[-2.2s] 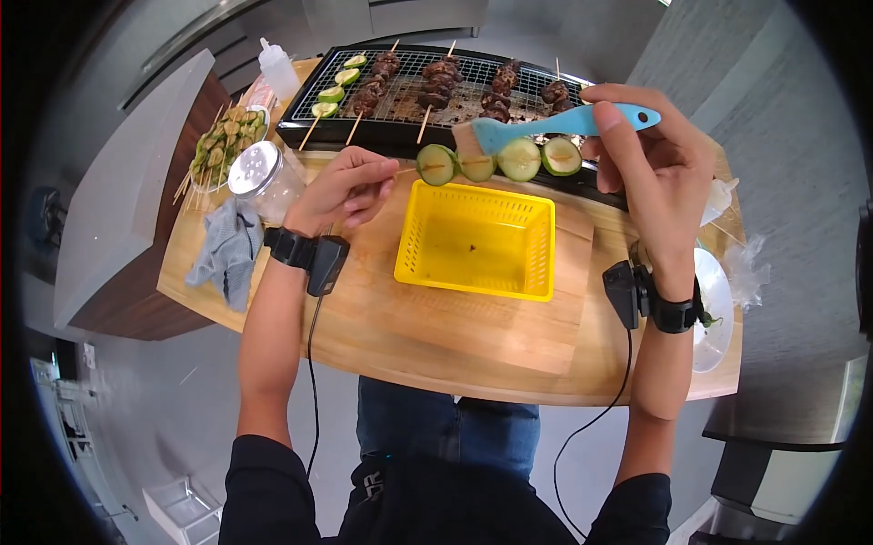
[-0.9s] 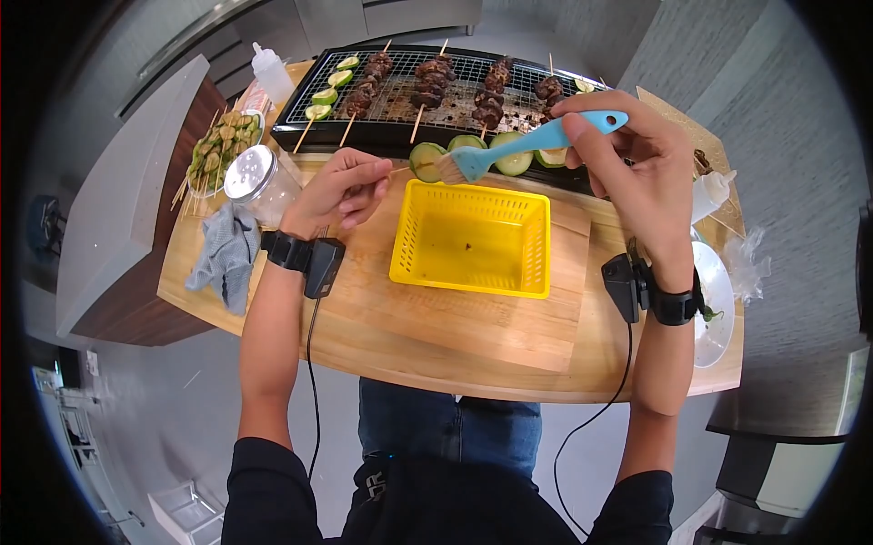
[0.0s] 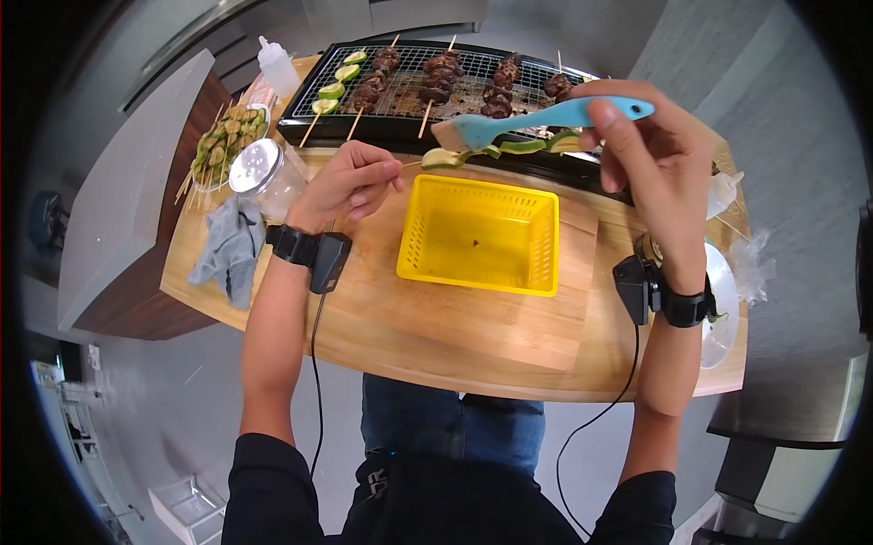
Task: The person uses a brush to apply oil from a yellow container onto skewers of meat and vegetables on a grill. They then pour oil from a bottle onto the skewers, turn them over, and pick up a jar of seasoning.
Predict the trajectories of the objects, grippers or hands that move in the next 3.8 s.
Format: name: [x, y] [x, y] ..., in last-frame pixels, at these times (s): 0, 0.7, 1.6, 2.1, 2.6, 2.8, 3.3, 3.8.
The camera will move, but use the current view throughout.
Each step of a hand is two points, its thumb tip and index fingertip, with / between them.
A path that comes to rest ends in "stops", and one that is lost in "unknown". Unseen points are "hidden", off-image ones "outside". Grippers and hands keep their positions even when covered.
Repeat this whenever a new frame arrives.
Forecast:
light blue basting brush: [535, 119] [530, 125] [566, 111] [599, 113] [612, 108] [612, 119] [645, 109] [646, 107]
right hand: [588, 113]/[571, 96] [588, 107]/[573, 93] [624, 92]/[612, 85] [658, 85]/[645, 80] [668, 82]/[659, 76] [672, 80]/[654, 79] [710, 82]/[694, 78] [703, 81]/[687, 78]

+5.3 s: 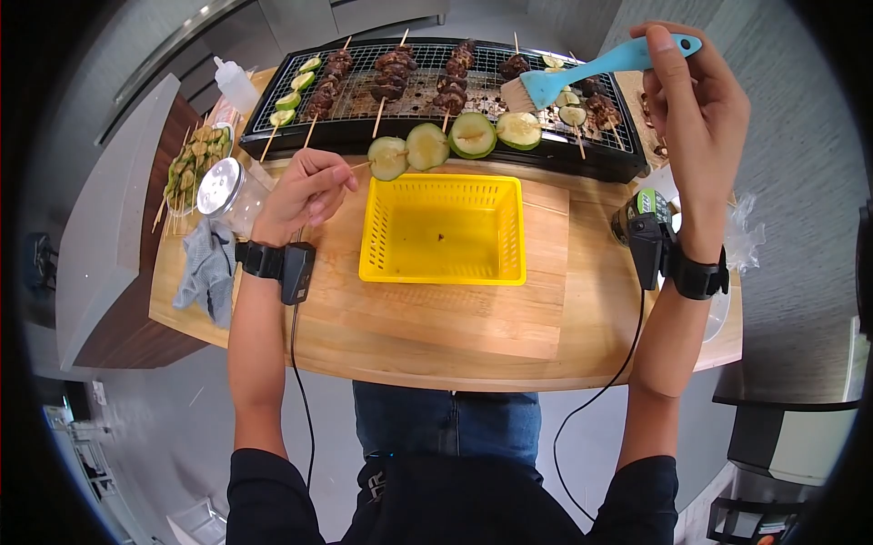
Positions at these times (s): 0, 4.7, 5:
light blue basting brush: [589, 69] [612, 85] [612, 85]
right hand: [655, 38]/[634, 32] [670, 41]/[655, 44] [671, 42]/[655, 44]

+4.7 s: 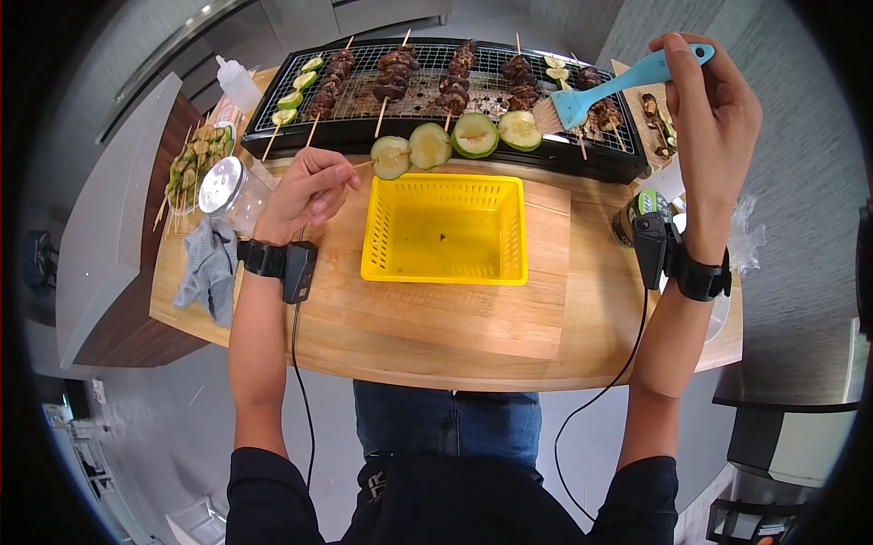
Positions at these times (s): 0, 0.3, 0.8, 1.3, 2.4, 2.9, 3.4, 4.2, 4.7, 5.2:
light blue basting brush: [614, 86] [614, 86] [621, 84] [621, 96] [617, 105] [612, 106] [613, 106] [607, 108] [618, 106] [633, 80]
right hand: [672, 43]/[656, 46] [673, 44]/[657, 46] [684, 45]/[665, 42] [682, 47]/[666, 46] [674, 49]/[660, 56] [663, 47]/[650, 58] [662, 48]/[651, 57] [660, 46]/[647, 55] [674, 51]/[660, 55] [701, 46]/[682, 41]

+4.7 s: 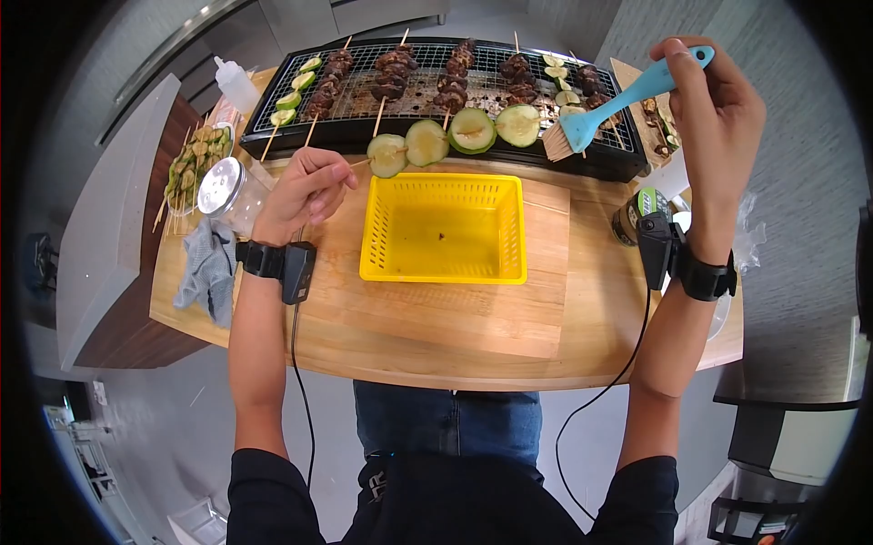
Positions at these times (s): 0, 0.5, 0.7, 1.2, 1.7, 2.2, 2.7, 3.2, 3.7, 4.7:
light blue basting brush: [617, 104] [631, 77] [613, 75] [558, 80] [539, 82] [556, 84] [500, 86] [498, 70] [484, 78] [471, 103]
skewer of four thick zucchini slices: [447, 138] [449, 139] [448, 138] [449, 139] [450, 137] [451, 136] [454, 138] [457, 129] [462, 141] [465, 161]
right hand: [672, 48]/[658, 52] [699, 43]/[681, 38] [682, 38]/[661, 33] [626, 36]/[606, 34] [600, 40]/[584, 38] [612, 41]/[597, 42] [565, 54]/[552, 45] [568, 51]/[553, 35] [552, 64]/[534, 45] [530, 82]/[518, 69]

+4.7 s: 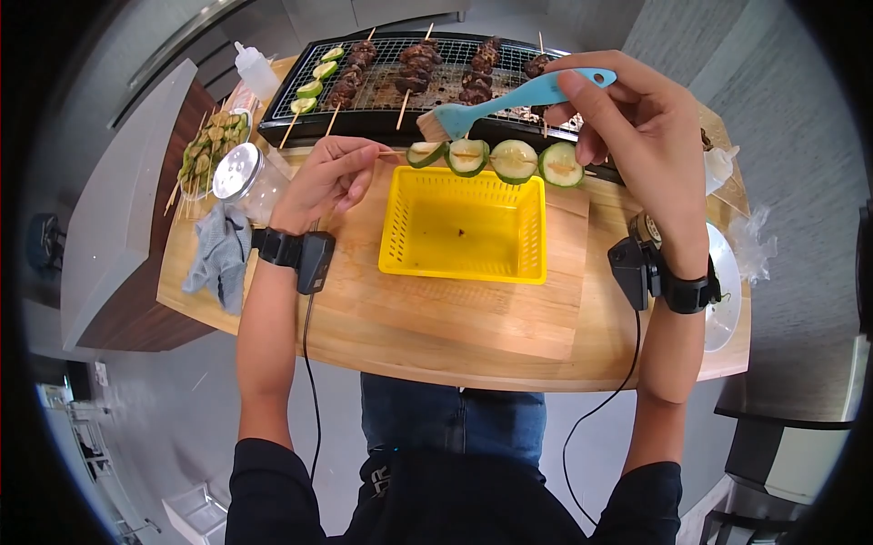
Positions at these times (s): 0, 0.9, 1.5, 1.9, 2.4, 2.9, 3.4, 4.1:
light blue basting brush: [505, 101] [530, 103] [544, 109] [563, 103] [566, 105] [577, 96] [562, 93] [555, 95]
right hand: [565, 84]/[552, 70] [592, 69]/[582, 66] [603, 67]/[594, 66] [628, 61]/[617, 60] [630, 62]/[619, 63] [641, 58]/[629, 57] [637, 57]/[623, 53] [616, 61]/[603, 56]

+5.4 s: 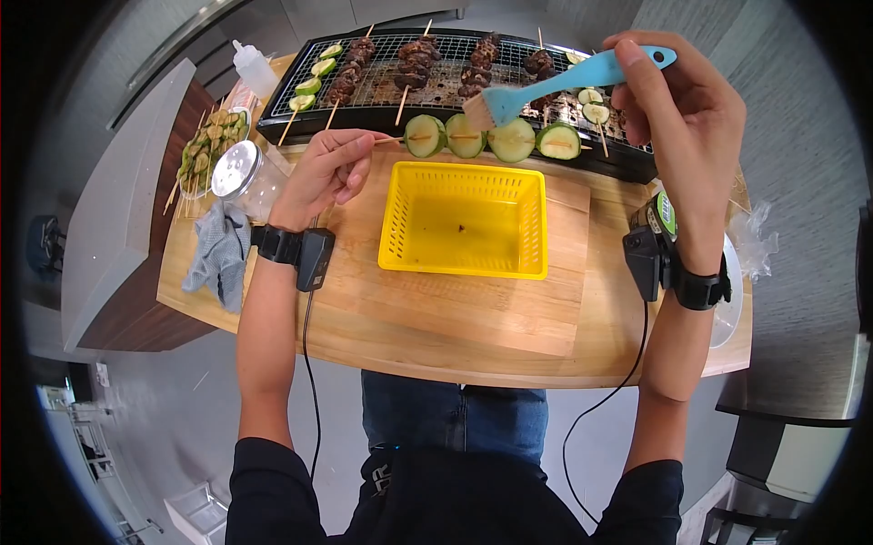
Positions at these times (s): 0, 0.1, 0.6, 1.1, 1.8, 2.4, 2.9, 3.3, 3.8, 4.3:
light blue basting brush: [554, 84] [558, 91] [557, 93] [559, 128] [525, 202] [501, 230] [485, 236] stops
skewer of four thick zucchini slices: hidden hidden [488, 138] [484, 128] [482, 121] [478, 112] [478, 111] [477, 109] [476, 105] [446, 72]
right hand: [625, 51]/[610, 45] [620, 55]/[604, 49] [624, 53]/[610, 49] [613, 70]/[602, 70] [570, 174]/[565, 176] [554, 200]/[558, 195] [556, 222]/[562, 202] [554, 221]/[556, 210] [552, 206]/[554, 198] [557, 183]/[555, 176]

